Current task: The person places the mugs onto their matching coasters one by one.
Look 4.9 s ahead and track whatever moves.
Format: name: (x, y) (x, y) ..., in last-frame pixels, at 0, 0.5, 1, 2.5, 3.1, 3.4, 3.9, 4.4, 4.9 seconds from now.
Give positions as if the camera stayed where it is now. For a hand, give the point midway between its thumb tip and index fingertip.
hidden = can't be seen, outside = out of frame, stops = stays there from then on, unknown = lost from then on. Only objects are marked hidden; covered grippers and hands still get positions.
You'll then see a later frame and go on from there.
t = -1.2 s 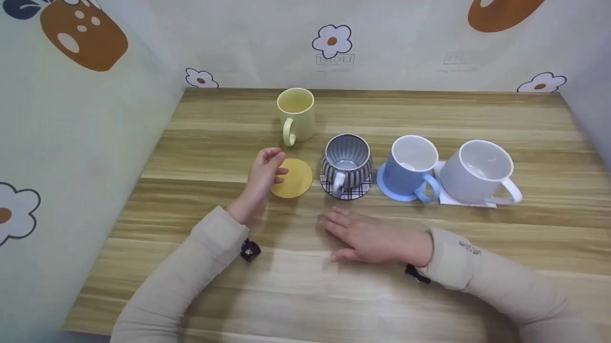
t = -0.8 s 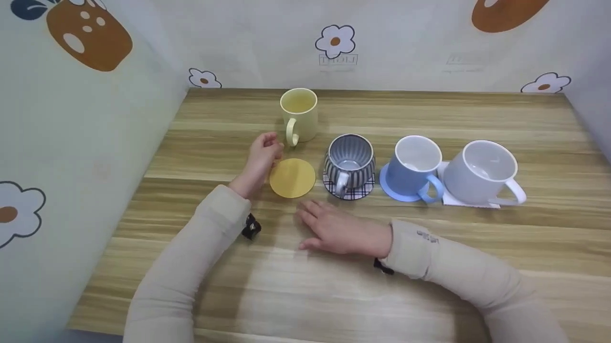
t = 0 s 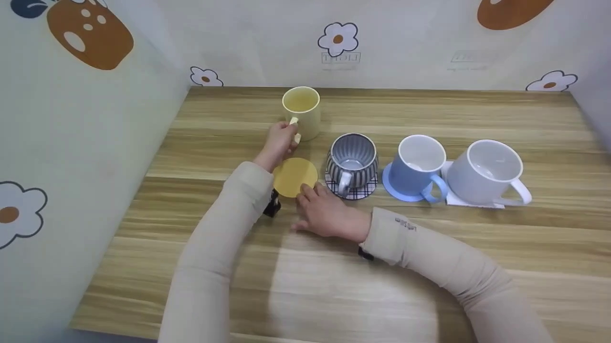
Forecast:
pale yellow mug: (302, 112) (302, 112) (300, 111) (287, 129) (287, 142) (288, 148) (290, 156) stops
left hand: (294, 130) (294, 128) (290, 127) (268, 151) (267, 163) (267, 170) (269, 177) (270, 178) (271, 183)

